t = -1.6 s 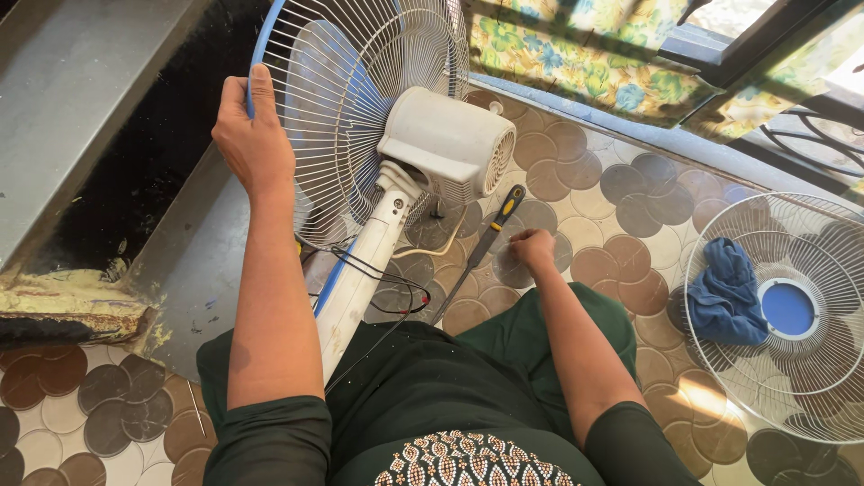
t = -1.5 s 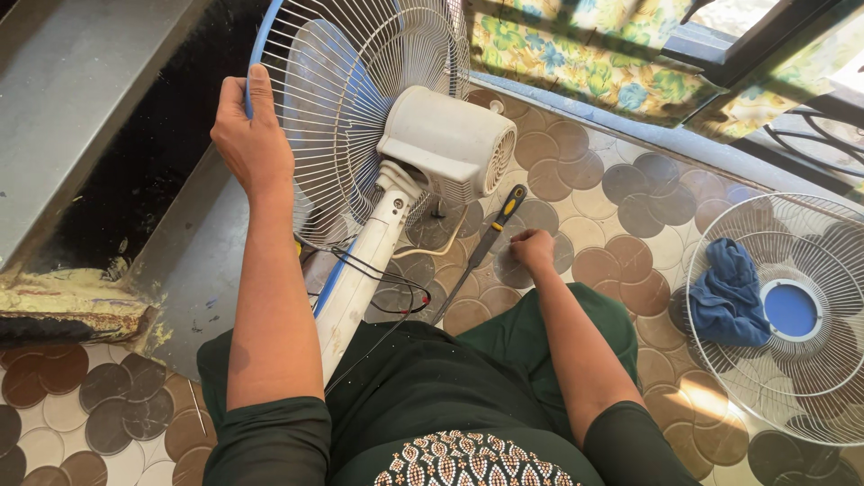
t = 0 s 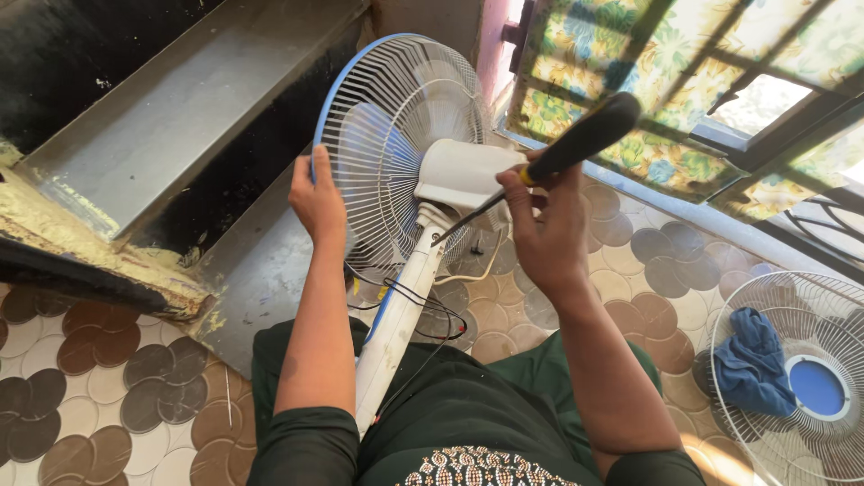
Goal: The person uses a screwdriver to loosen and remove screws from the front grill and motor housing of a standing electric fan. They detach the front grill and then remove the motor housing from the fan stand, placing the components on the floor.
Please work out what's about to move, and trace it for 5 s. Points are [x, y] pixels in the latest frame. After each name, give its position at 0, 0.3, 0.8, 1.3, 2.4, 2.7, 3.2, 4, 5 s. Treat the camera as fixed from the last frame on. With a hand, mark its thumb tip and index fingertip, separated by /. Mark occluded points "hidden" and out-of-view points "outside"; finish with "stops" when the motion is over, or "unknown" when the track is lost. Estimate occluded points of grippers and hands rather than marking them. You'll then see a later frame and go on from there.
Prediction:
white standing fan with blue blades: [432, 213] [413, 217] [389, 232] [407, 236] [421, 224] stops
black and yellow handled file (screwdriver tool): [513, 185] [459, 173] [369, 146] [362, 143] [333, 178] [345, 173] [351, 161] [361, 166] [364, 171]
left hand: [320, 145]/[331, 168] [291, 171]/[309, 191] [282, 228]/[300, 237] [329, 227]/[321, 230] [378, 205]/[376, 199] [389, 204]/[385, 197] [351, 173]/[347, 154] [382, 168]/[377, 167] [378, 179]/[380, 166]
right hand: [506, 177]/[534, 154] [457, 161]/[484, 138] [372, 138]/[399, 118] [370, 144]/[396, 126] [405, 219]/[405, 208] [392, 229]/[400, 208] [397, 225]/[405, 214] stops

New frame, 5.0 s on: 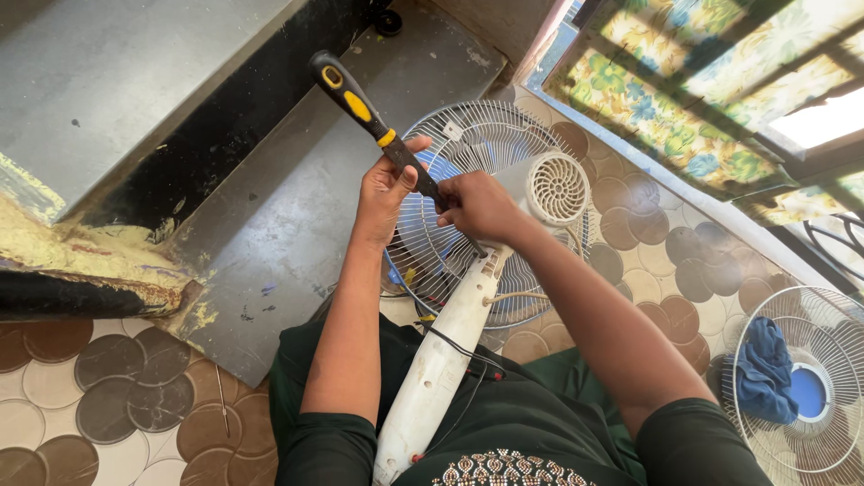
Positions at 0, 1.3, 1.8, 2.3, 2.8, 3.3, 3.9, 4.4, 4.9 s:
black and yellow handled file (screwdriver tool): [406, 163] [420, 162] [423, 157] [417, 166] [412, 163] [410, 164] [408, 160] [414, 154] [407, 162]
left hand: [420, 171]/[416, 146] [423, 174]/[420, 153] [431, 182]/[426, 161] [427, 187]/[444, 161] [435, 185]/[437, 166] [439, 178]/[427, 171] [431, 169]/[418, 171] [433, 168]/[427, 159] [438, 167]/[420, 161]

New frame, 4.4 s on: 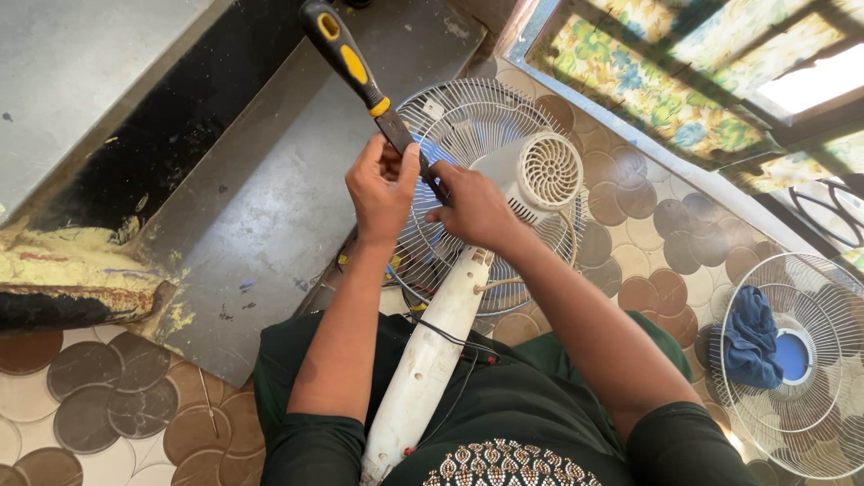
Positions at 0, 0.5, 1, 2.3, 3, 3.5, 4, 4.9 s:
left hand: [418, 148]/[410, 138] [423, 146]/[404, 140] [406, 149]/[402, 119] [431, 158]/[414, 141] [416, 147]/[413, 133] [416, 150]/[411, 142] [416, 150]/[411, 143] [423, 165]/[417, 157]
right hand: [431, 210]/[437, 183] [439, 214]/[434, 195] [443, 219]/[435, 206] [449, 226]/[449, 210] [449, 224]/[457, 208] [450, 226]/[457, 209] [449, 226]/[456, 208] [453, 232]/[458, 213]

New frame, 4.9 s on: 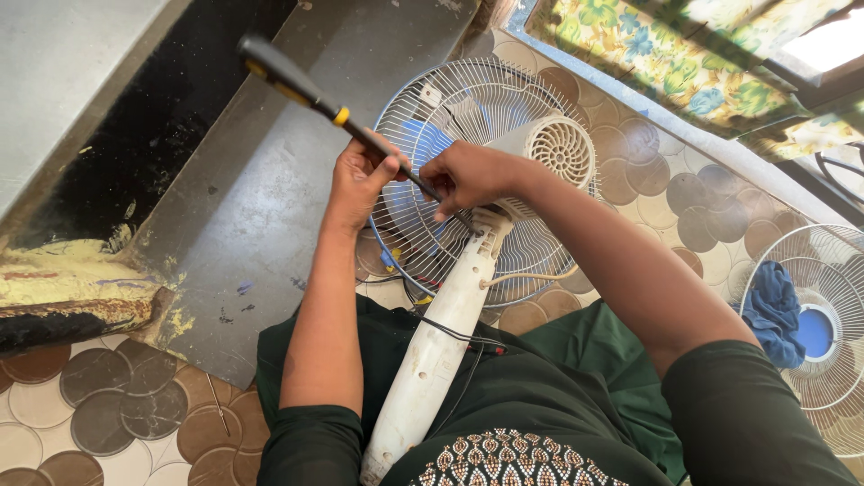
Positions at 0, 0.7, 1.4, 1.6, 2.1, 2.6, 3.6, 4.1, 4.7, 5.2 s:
black and yellow handled file (screwdriver tool): [367, 140] [359, 138] [370, 141] [356, 138] [354, 141] [367, 143] [369, 143] [360, 157] [356, 136] [356, 137]
left hand: [401, 156]/[394, 148] [379, 134]/[364, 120] [350, 144]/[361, 109] [364, 127]/[359, 105] [373, 133]/[366, 121] [369, 154]/[374, 109] [382, 161]/[381, 124] [357, 155]/[361, 107] [350, 131]/[354, 96] [350, 133]/[354, 95]
right hand: [438, 220]/[442, 201] [421, 218]/[407, 186] [437, 211]/[419, 192] [429, 209]/[412, 186] [429, 222]/[421, 196] [436, 218]/[424, 206] [427, 217]/[420, 203] [431, 225]/[424, 208] [421, 214]/[420, 194] [419, 215]/[419, 194]

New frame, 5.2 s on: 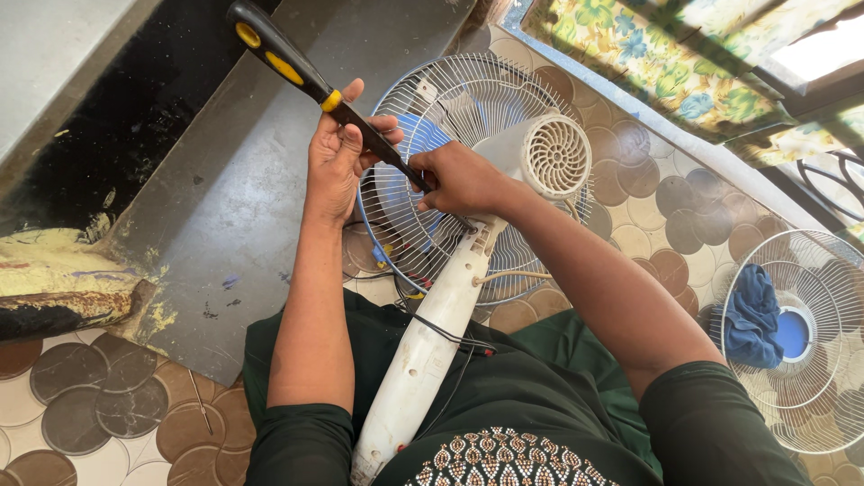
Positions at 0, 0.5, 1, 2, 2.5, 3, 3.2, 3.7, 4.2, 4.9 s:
black and yellow handled file (screwdriver tool): [359, 128] [364, 122] [368, 135] [374, 127] [369, 128] [375, 129] [377, 128] [370, 135] [371, 133] [391, 122]
left hand: [355, 123]/[358, 84] [363, 117]/[357, 92] [340, 124]/[361, 97] [364, 124]/[371, 98] [371, 122]/[375, 100] [362, 123]/[377, 90] [366, 126]/[384, 99] [370, 129]/[372, 94] [381, 118]/[374, 87] [387, 131]/[376, 89]
right hand: [421, 211]/[421, 189] [420, 206]/[418, 185] [430, 213]/[421, 196] [426, 202]/[423, 185] [418, 205]/[419, 187] [426, 205]/[422, 187] [419, 202]/[424, 178] [422, 201]/[415, 184] [412, 197]/[419, 164] [432, 195]/[432, 161]

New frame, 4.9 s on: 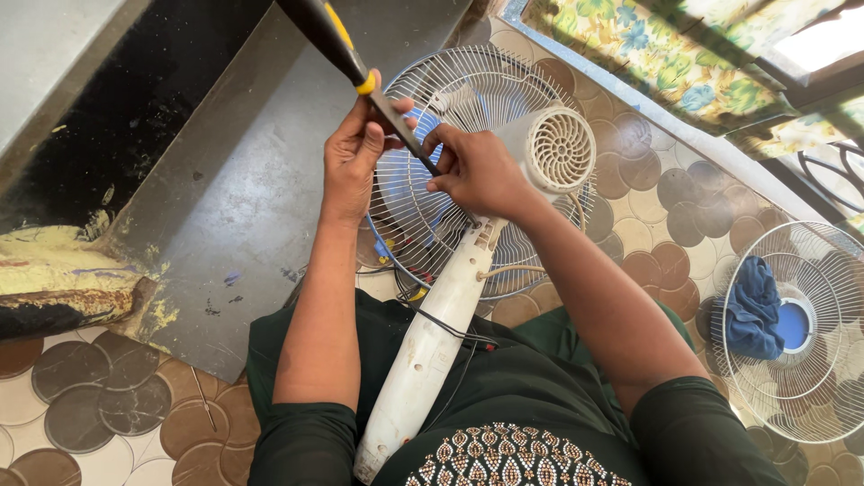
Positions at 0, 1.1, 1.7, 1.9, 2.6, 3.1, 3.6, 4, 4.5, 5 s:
black and yellow handled file (screwdriver tool): [390, 115] [376, 125] [387, 130] [376, 120] [403, 130] [390, 123] [391, 117] [391, 116] [387, 114] [385, 112]
left hand: [386, 124]/[375, 80] [403, 135]/[391, 125] [415, 159]/[408, 126] [416, 141]/[401, 124] [429, 162]/[422, 103] [424, 146]/[414, 128] [417, 136]/[414, 113] [405, 129]/[406, 91] [380, 118]/[385, 70] [380, 117]/[382, 70]
right hand: [432, 189]/[431, 155] [424, 207]/[425, 180] [439, 202]/[424, 187] [431, 205]/[428, 188] [443, 209]/[442, 190] [435, 208]/[431, 186] [437, 195]/[437, 185] [437, 194]/[437, 181] [428, 201]/[444, 178] [428, 200]/[442, 177]

